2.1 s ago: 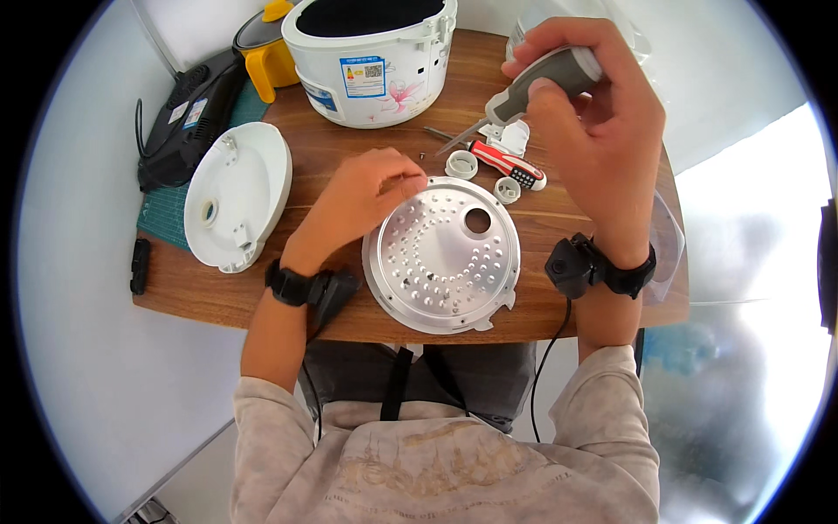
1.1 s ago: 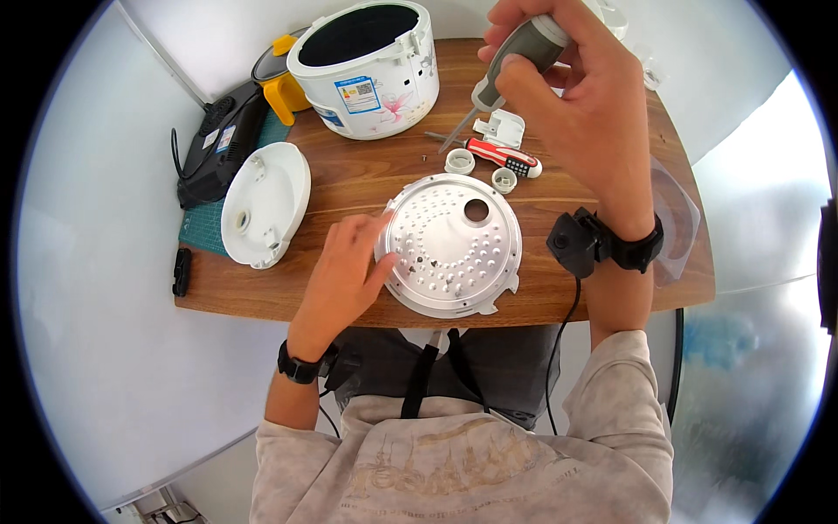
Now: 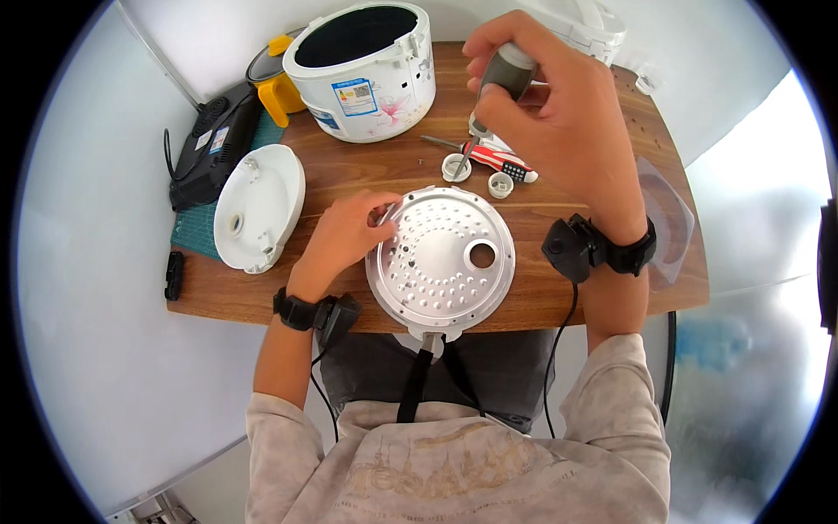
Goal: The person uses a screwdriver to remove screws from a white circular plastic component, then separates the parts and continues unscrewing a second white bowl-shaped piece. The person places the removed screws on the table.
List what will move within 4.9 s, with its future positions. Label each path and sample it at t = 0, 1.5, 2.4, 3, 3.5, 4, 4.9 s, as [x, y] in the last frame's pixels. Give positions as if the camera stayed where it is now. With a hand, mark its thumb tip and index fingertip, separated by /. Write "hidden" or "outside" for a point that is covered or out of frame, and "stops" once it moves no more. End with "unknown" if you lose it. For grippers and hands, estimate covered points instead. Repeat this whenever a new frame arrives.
gray-handled screwdriver: [495, 97] [458, 111] [460, 110] [461, 110] [448, 111] [444, 114] [444, 121]
round dimpled metal plate: [444, 257] [462, 257] stops
white plastic ring: [441, 262] [459, 261] stops
left hand: [389, 230]/[395, 200] [436, 199]/[445, 188] stops
right hand: [491, 94]/[479, 58] [430, 109]/[455, 80] [428, 106]/[458, 83] [428, 104]/[459, 81] [418, 116]/[444, 84] [409, 124]/[436, 88] [413, 131]/[439, 101]

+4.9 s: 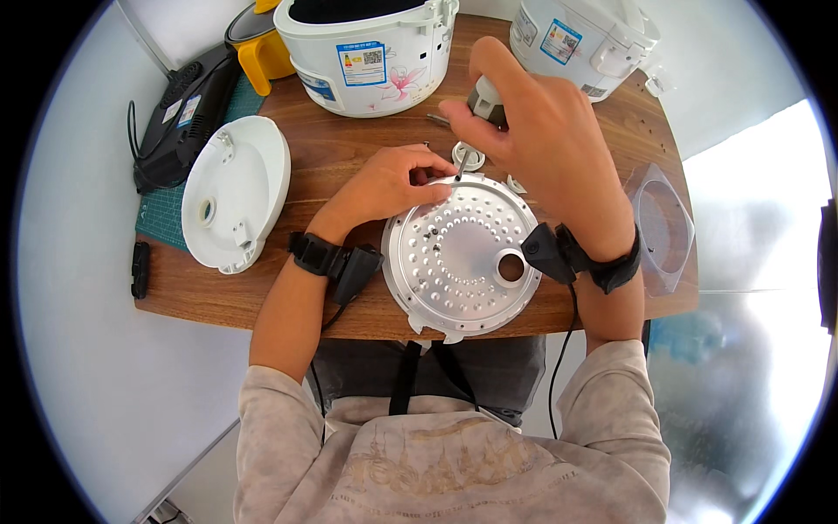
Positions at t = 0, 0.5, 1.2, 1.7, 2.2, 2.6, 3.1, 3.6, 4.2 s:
gray-handled screwdriver: [483, 107] [456, 131] [477, 121] [482, 118] [476, 112] [470, 113] [478, 102] [476, 97] [480, 108]
right hand: [442, 113]/[481, 82] [439, 150]/[442, 106] [433, 133]/[481, 102] [445, 123]/[492, 99] [459, 127]/[468, 84] [455, 133]/[437, 84] [461, 110]/[462, 49] [469, 109]/[467, 72] [482, 113]/[474, 68]

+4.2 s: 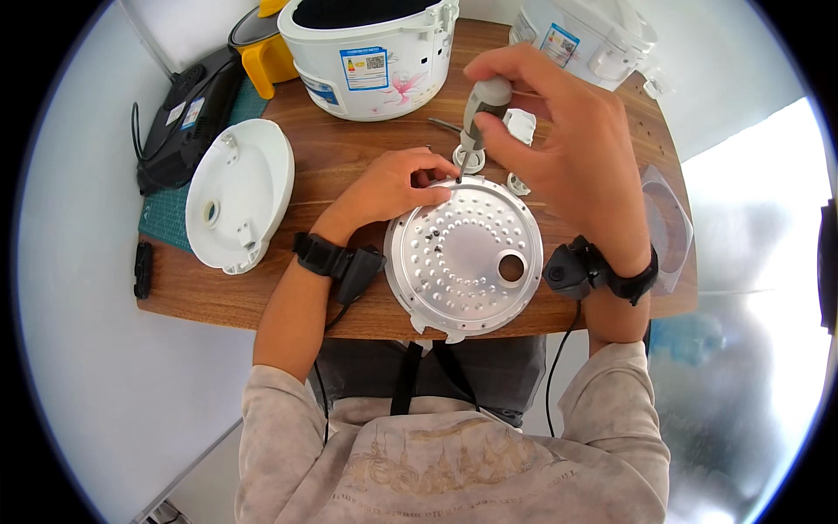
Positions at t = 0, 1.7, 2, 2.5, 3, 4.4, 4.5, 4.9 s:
gray-handled screwdriver: [481, 113] [478, 109] [471, 107] [462, 113] [467, 116] [476, 109] [476, 109] [489, 102]
right hand: [483, 118]/[475, 74] [464, 123]/[466, 72] [467, 118]/[464, 69] [466, 126]/[455, 83] [459, 135]/[459, 86] [478, 118]/[462, 74] [475, 120]/[462, 77] [484, 108]/[482, 64]

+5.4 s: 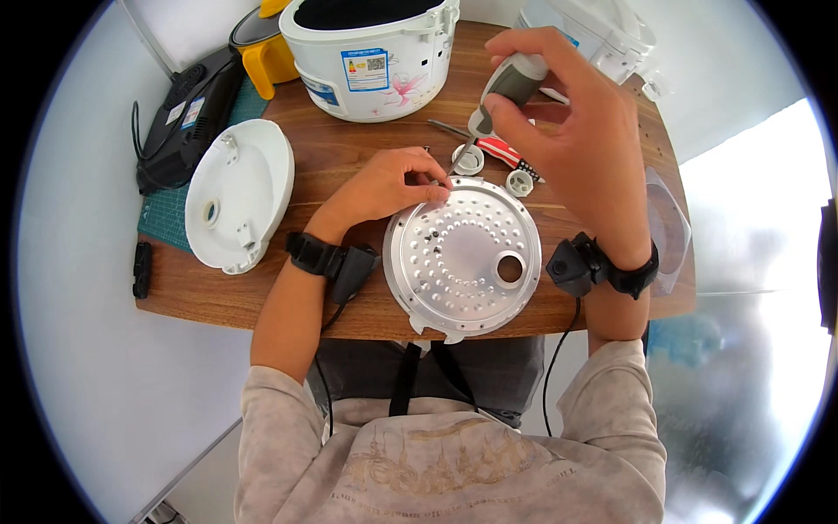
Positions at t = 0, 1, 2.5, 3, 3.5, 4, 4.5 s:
gray-handled screwdriver: [499, 100] [618, 109] [566, 100] [551, 99] [537, 99] [581, 107] [606, 105]
round dimpled metal plate: [465, 255] [466, 254] [448, 245] stops
white plastic ring: [462, 259] [462, 258] [444, 249] stops
left hand: [442, 198]/[445, 190] [396, 244]/[390, 231] [410, 191]/[413, 178] [403, 206]/[410, 190] [397, 233]/[405, 225] [428, 211]/[430, 201] [435, 210]/[442, 199]
right hand: [500, 102]/[495, 52] [625, 107]/[645, 47] [567, 101]/[570, 50] unknown

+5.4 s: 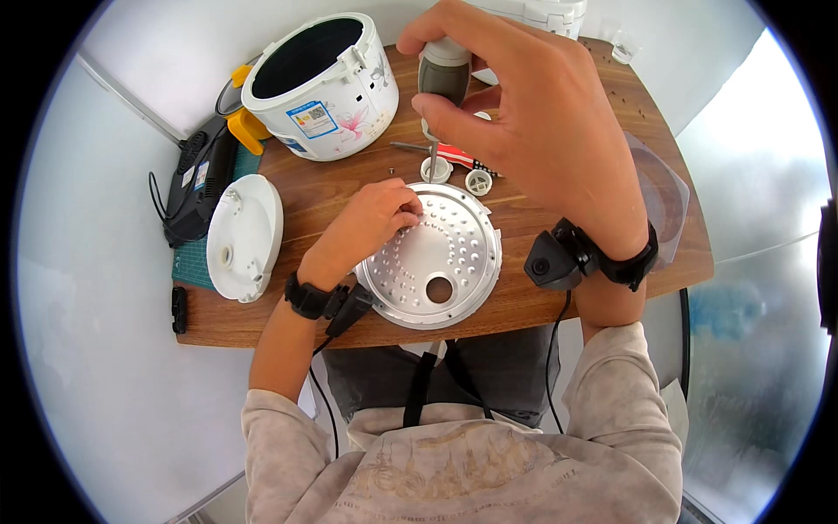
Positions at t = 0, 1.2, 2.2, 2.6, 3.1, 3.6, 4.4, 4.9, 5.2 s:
gray-handled screwdriver: [441, 92] [443, 90] [441, 92] [468, 70] [501, 191] [509, 232] hidden hidden hidden
round dimpled metal plate: [429, 254] [429, 254] [429, 254] [429, 254] [433, 251] [432, 245] [389, 279] [329, 328] [319, 325]
left hand: [413, 221]/[415, 214] [412, 228]/[412, 221] [405, 232]/[409, 218] [388, 225]/[387, 210] [375, 233]/[364, 224] [370, 234]/[362, 229] [324, 292]/[324, 277] [284, 348]/[282, 335] [277, 345]/[273, 333]
right hand: [427, 99]/[423, 37] [432, 98]/[430, 35] [431, 101]/[428, 39] [453, 80]/[436, 16] [471, 205]/[478, 190] [484, 243]/[492, 206] [436, 252]/[430, 218] [356, 294]/[348, 267] [343, 290]/[339, 270]

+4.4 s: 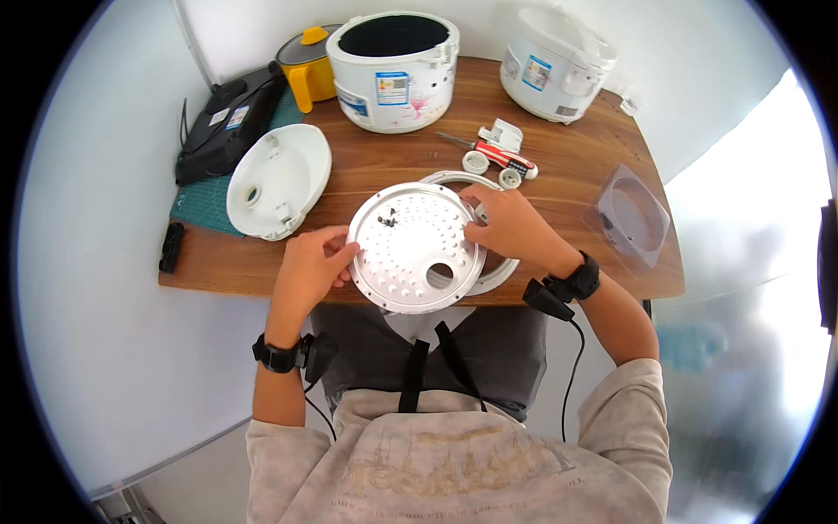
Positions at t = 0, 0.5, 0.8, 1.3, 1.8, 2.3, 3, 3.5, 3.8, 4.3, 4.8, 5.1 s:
gray-handled screwdriver: hidden hidden hidden hidden [470, 227] [557, 247] [571, 260] [538, 278] [520, 288] [512, 295] [505, 288] [503, 279]
round dimpled metal plate: [416, 248] [342, 289] [329, 287] [328, 267] [336, 255] [332, 255] [332, 255] [332, 253] [328, 246] stops
white plastic ring: [458, 233] [458, 233] [458, 233] [458, 233] [458, 233] [458, 233] [458, 233] [462, 234] [465, 240] [467, 248] [464, 247] [463, 242]
white bowl-shaped cooker lid: [279, 181] [279, 181] [279, 181] [279, 181] [279, 181] [281, 180] [276, 157] stops
left hand: [354, 246]/[352, 236] [288, 303]/[285, 292] [277, 302]/[273, 291] [275, 274]/[271, 267] [282, 256]/[278, 248] [242, 215]/[251, 216] [232, 184]/[242, 188] [336, 303]/[331, 279] [344, 310]/[347, 290] [371, 310]/[372, 286] [473, 311]/[477, 291] [475, 305]/[474, 290]
right hand: [468, 228]/[465, 200] [382, 256]/[377, 231] [366, 253]/[365, 234] [368, 242]/[363, 216] [455, 231]/[446, 204] [544, 245]/[539, 223] [556, 257]/[547, 238] [505, 286]/[500, 269] [504, 291]/[504, 279] [498, 300]/[504, 295] [497, 295]/[495, 295] [493, 287]/[493, 288]

